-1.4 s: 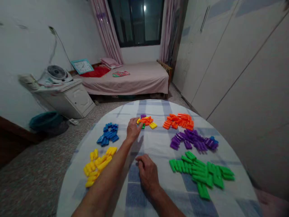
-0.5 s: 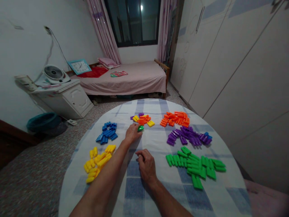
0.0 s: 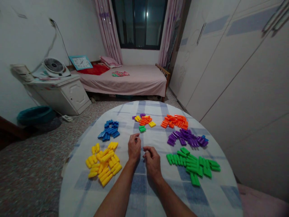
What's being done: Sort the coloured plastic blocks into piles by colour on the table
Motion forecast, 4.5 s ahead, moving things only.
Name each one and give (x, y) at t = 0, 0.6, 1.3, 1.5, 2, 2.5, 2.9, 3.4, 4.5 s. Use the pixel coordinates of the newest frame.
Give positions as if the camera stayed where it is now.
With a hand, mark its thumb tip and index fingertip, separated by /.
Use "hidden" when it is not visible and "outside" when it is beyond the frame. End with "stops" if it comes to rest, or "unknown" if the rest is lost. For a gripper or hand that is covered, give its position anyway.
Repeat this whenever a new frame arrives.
green plastic block: (142, 129) (142, 129) (157, 141) (163, 145) (168, 155) hidden hidden hidden hidden
right hand: (147, 152)/(144, 150) (150, 132)/(150, 129) (147, 139)/(145, 139) (162, 145)/(159, 141) (168, 156)/(166, 153) (186, 129)/(189, 125) (181, 128)/(185, 126) (182, 125)/(185, 124) (148, 123)/(147, 116)

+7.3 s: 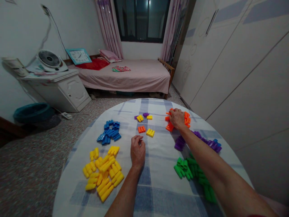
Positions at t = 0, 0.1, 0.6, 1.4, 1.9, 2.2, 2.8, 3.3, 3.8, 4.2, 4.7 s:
orange plastic block: (142, 129) (142, 129) (142, 129) (165, 119) stops
yellow three-prong block: (150, 133) (150, 133) (150, 133) (150, 133) (150, 133) (150, 133) (150, 133) (152, 133) (151, 144) (141, 138) (85, 155)
left hand: (141, 142)/(144, 137) (141, 142)/(144, 137) (141, 142)/(144, 137) (141, 141)/(144, 138) (141, 141)/(144, 137) (143, 143)/(145, 139) (146, 124)/(142, 118) (154, 128)/(149, 125) (150, 141)/(149, 136) (141, 144)/(144, 139) (87, 153)/(90, 146)
right hand: (170, 114)/(170, 113) (172, 116)/(172, 115) (154, 122)/(152, 119) (168, 120)/(168, 116) (156, 158)/(152, 159) (157, 160)/(152, 159) stops

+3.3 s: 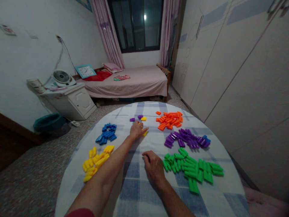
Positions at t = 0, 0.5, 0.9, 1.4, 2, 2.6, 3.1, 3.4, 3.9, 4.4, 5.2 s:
yellow three-prong block: (145, 133) (143, 143) (132, 137) (84, 153) hidden hidden hidden hidden hidden hidden hidden
small yellow block: (144, 119) (144, 119) (144, 119) (144, 119) (144, 119) (145, 120) (143, 127) (118, 137) hidden hidden hidden
pile of yellow blocks: (96, 162) (96, 162) (96, 162) (96, 162) (100, 168) stops
left hand: (147, 128)/(143, 126) (142, 141)/(141, 136) (133, 143)/(136, 139) (86, 152)/(89, 146) (93, 148)/(99, 143) (143, 122)/(146, 119) (141, 127)/(144, 126) (118, 140)/(120, 134) (107, 154)/(109, 150) (137, 143)/(140, 139) (131, 143)/(132, 137)
right hand: (146, 157)/(142, 156) (146, 156)/(143, 155) (147, 157)/(143, 155) (147, 157)/(143, 155) (147, 157)/(143, 156) (146, 156)/(142, 156) (146, 156)/(142, 155) (146, 155)/(142, 154) (147, 156)/(143, 155) (147, 157)/(143, 155) (130, 120)/(136, 113)

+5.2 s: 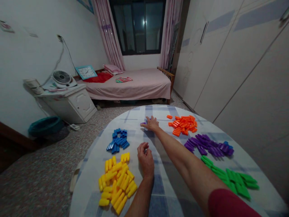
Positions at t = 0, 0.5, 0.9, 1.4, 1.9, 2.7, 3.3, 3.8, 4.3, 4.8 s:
small purple block: (143, 124) (144, 134) (186, 135) hidden hidden hidden hidden hidden hidden hidden
pile of yellow blocks: (116, 181) (116, 181) (116, 181) (116, 181) (116, 181) (116, 181) (116, 181) (116, 181) (118, 172) (133, 168)
pile of green blocks: (230, 178) (230, 178) (230, 178) (230, 178) (230, 178) (230, 178) (230, 178) (230, 178) (220, 182) (196, 183)
left hand: (148, 151)/(148, 144) (148, 150)/(148, 143) (149, 150)/(149, 143) (151, 150)/(150, 145) (156, 152)/(154, 149) (156, 158)/(152, 151) (154, 169)/(156, 165) (155, 170)/(159, 166) (98, 177)/(100, 168) (126, 165)/(124, 158)
right hand: (141, 124)/(147, 117) (144, 135)/(145, 133) (185, 137)/(184, 132) (199, 152)/(196, 141) outside outside (250, 174)/(247, 164) (238, 168)/(238, 163) (236, 167)/(236, 162) (202, 162)/(200, 157)

